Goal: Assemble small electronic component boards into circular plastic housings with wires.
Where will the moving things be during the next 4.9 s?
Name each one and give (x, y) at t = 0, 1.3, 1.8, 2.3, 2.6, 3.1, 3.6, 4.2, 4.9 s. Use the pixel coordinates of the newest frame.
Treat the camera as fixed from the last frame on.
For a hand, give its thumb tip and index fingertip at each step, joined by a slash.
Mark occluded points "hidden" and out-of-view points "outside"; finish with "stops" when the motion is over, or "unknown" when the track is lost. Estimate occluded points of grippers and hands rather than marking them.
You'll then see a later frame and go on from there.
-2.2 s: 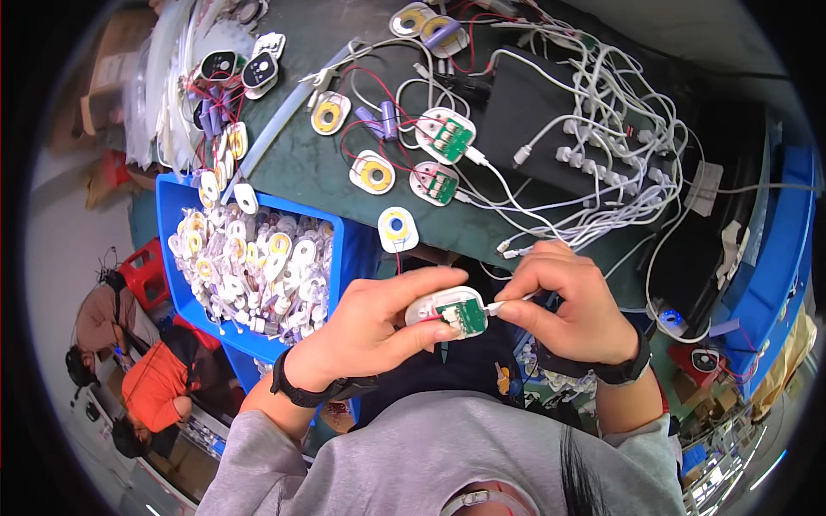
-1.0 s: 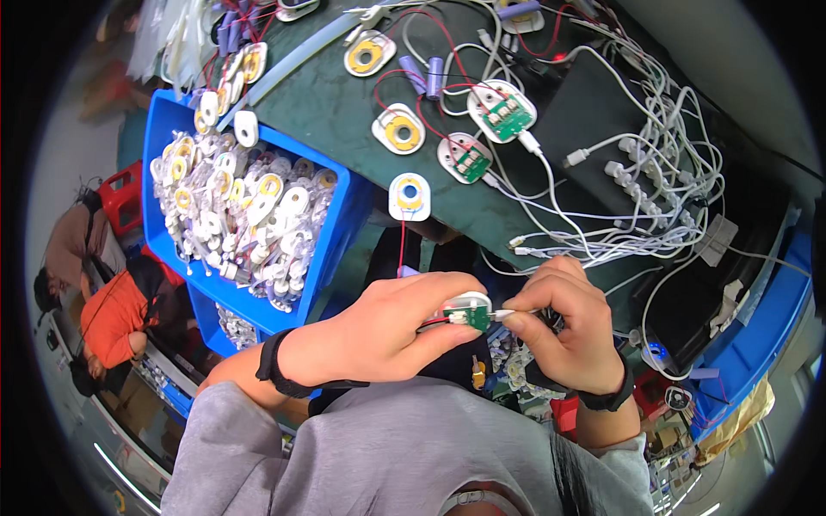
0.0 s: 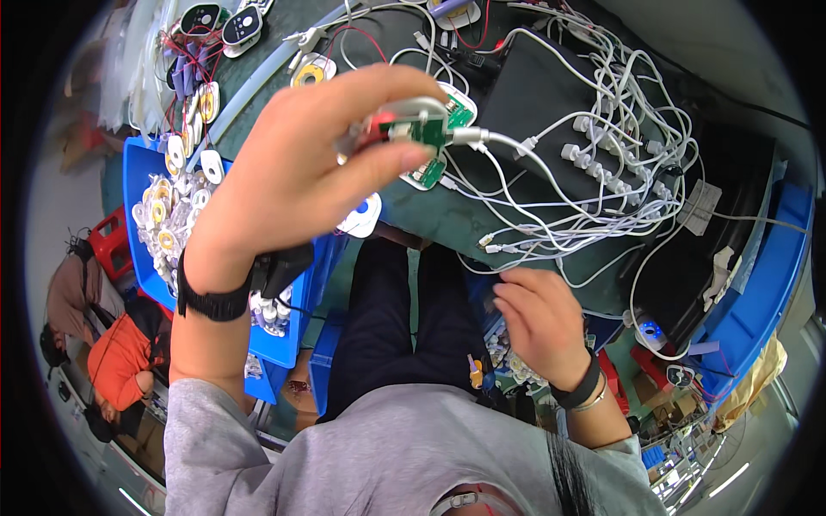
white housing with green circuit board and wires: (413, 125) (408, 97) stops
white housing with green circuit board and wires: (243, 26) (243, 26) (239, 26) (234, 69) (191, 98) (74, 243) (458, 306) (469, 310) (465, 327)
white charging cable: (475, 135) (453, 105) stops
white charging cable: hidden (482, 273) (531, 253) (514, 247) (516, 250) (529, 258) (501, 280) (507, 291) (509, 313)
left hand: (410, 157)/(427, 100) (451, 285)/(455, 267) (238, 45)/(225, 4) (195, 44)/(192, 33) (234, 67)/(220, 53) unknown
right hand: (501, 304)/(506, 287) (501, 296)/(494, 283) (523, 267)/(520, 249) (510, 257)/(507, 239) (511, 259)/(510, 240) (523, 266)/(525, 254) (509, 296)/(510, 276) (522, 304)/(522, 287) (535, 317)/(524, 307)

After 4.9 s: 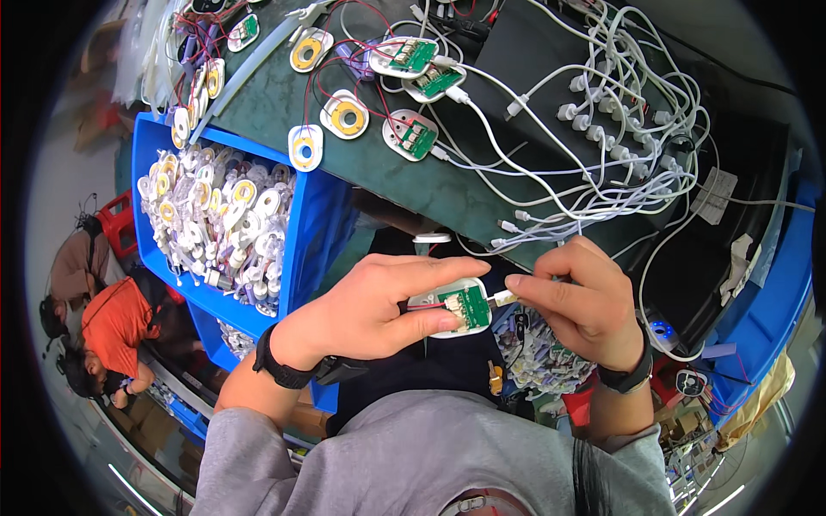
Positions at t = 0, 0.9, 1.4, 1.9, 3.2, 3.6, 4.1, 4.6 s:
white housing with green circuit board and wires: (453, 307) (434, 280) (508, 64) (435, 124) stops
white housing with green circuit board and wires: (243, 32) (243, 32) (243, 32) (243, 32) hidden hidden (65, 137) (434, 251)
white charging cable: (505, 298) (494, 272) (528, 82) (467, 145) stops
white charging cable: hidden hidden hidden (540, 249) (512, 215) (520, 227) (534, 227) (511, 246)
left hand: (459, 329)/(478, 267) (421, 294)/(454, 235) (466, 53)/(500, 37) (182, 90)/(188, 87) unknown
right hand: (531, 299)/(517, 281) (510, 286)/(509, 249) (519, 248)/(513, 224) (543, 256)/(538, 247) (516, 231)/(517, 213) (518, 242)/(524, 223) (537, 239)/(535, 219) (523, 253)/(527, 234)

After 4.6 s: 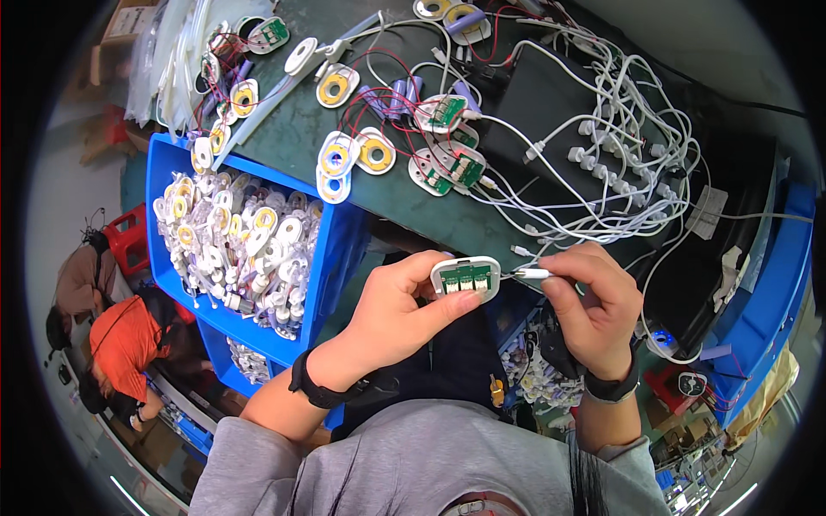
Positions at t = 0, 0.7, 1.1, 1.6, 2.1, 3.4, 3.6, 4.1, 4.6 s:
white housing with green circuit board and wires: (465, 279) (483, 299) (486, 300) (490, 308) (499, 289) (483, 307) (485, 314) (389, 292) (321, 338)
white charging cable: (533, 273) (533, 287) (529, 289) (527, 300) (552, 284) (517, 305) (506, 315) (557, 287) (541, 283)
left hand: (470, 296)/(469, 280) (495, 323)/(489, 294) (496, 324)/(491, 289) (493, 333)/(489, 299) (498, 319)/(488, 278) (493, 323)/(489, 306) (481, 327)/(479, 312) (403, 305)/(401, 284) (336, 352)/(325, 329)
right hand: (543, 279)/(546, 263) (538, 291)/(542, 274) (534, 296)/(541, 280) (527, 310)/(538, 296) (547, 290)/(551, 283) (518, 311)/(524, 299) (518, 318)/(519, 309) (549, 298)/(554, 287) (540, 291)/(543, 280)

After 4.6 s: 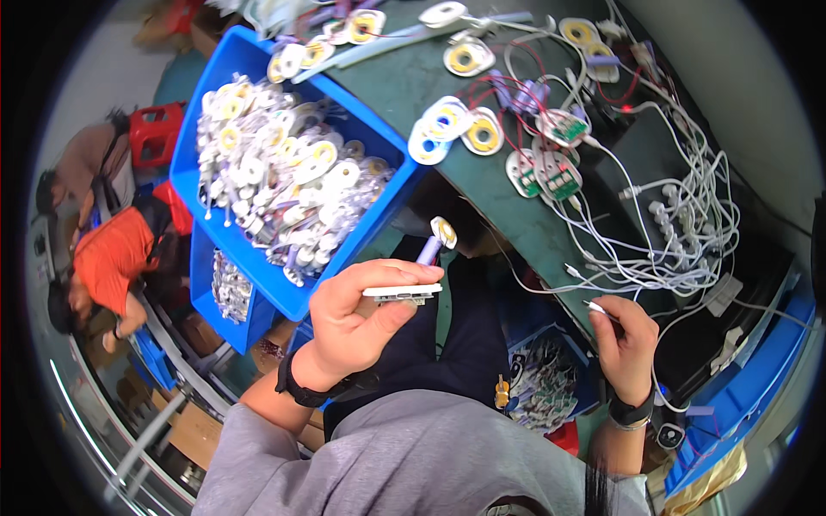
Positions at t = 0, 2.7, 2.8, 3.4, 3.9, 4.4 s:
white housing with green circuit board and wires: (401, 293) (132, 352) (132, 352) (134, 352) (128, 348) (127, 346)
left hand: (417, 312)/(414, 284) (128, 359)/(126, 353) (128, 358)/(126, 353) (129, 358)/(127, 353) (124, 354)/(123, 349) (123, 352)/(123, 347)
right hand: (593, 315)/(599, 306) (685, 233)/(712, 208) unknown

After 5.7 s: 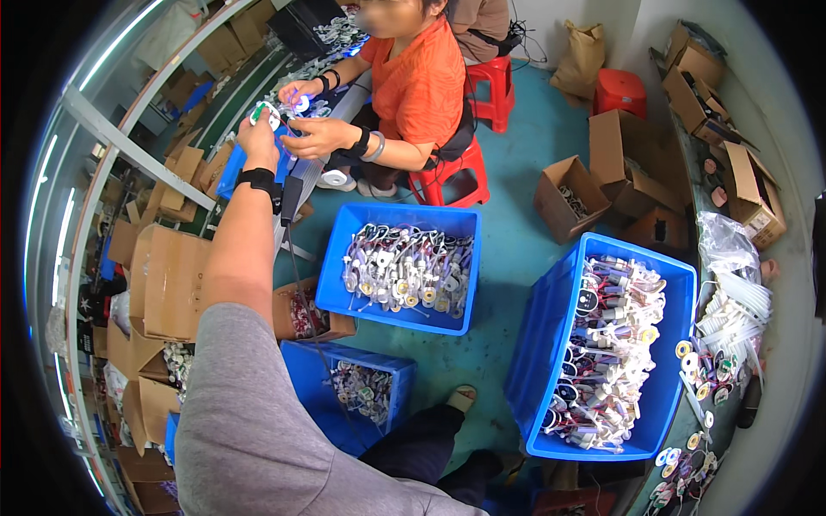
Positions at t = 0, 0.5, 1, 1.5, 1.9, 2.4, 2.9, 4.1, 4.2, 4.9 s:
white housing with green circuit board and wires: (265, 116) (282, 94) (259, 99) (281, 107) hidden hidden hidden hidden hidden hidden
white housing with green circuit board and wires: hidden hidden hidden hidden hidden hidden (744, 450) (751, 393) (766, 381) outside
left hand: (266, 107)/(261, 109) (272, 95)/(265, 99) (260, 91)/(252, 97) (277, 101)/(274, 105) (292, 121)/(284, 124) (413, 258)/(413, 246) (682, 472)/(682, 464) (750, 406)/(753, 394) (767, 394)/(767, 385) outside/(671, 514)
right hand: (677, 507)/(697, 515) outside outside outside outside outside outside outside outside outside

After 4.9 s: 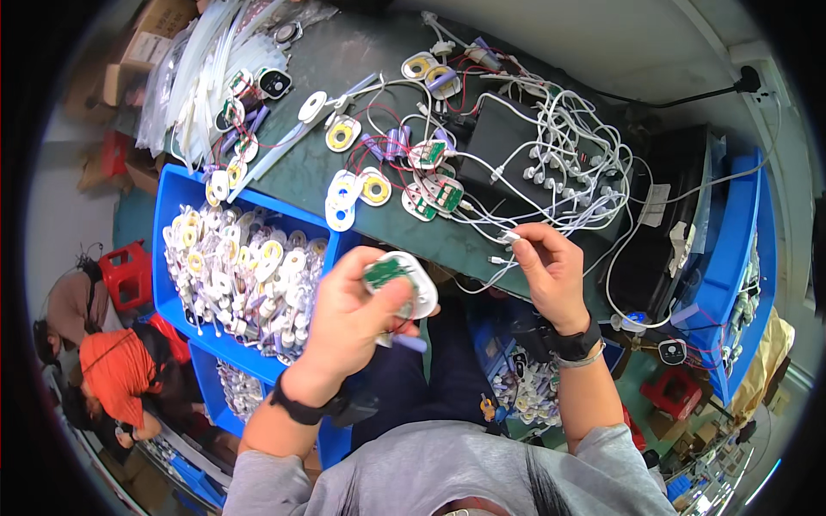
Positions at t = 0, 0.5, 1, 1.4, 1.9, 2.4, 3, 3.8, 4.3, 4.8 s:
white housing with green circuit board and wires: (400, 284) (473, 292) (472, 296) (479, 299) (482, 309) (447, 296) (445, 259) (471, 135) stops
white housing with green circuit board and wires: (232, 114) (232, 114) (232, 114) (232, 114) (232, 114) (232, 114) (232, 114) (232, 114) (209, 117) (102, 267)
white charging cable: (512, 236) (498, 272) (503, 279) (508, 284) (503, 294) (483, 281) (494, 257) (493, 153) stops
left hand: (407, 280)/(400, 265) (490, 309)/(478, 276) (485, 317)/(476, 279) (486, 324)/(487, 283) (491, 340)/(491, 287) (464, 317)/(462, 292) (411, 296)/(421, 259) (242, 131)/(242, 128) (219, 112)/(201, 117) (83, 291)/(90, 261)
right hand: (512, 244)/(508, 236) (496, 278)/(498, 272) (500, 287)/(504, 279) (505, 295)/(510, 285) (504, 305)/(511, 296) (503, 301)/(507, 260) (519, 261)/(519, 251) (546, 203)/(552, 184) (556, 232)/(558, 207) (536, 287)/(539, 282)

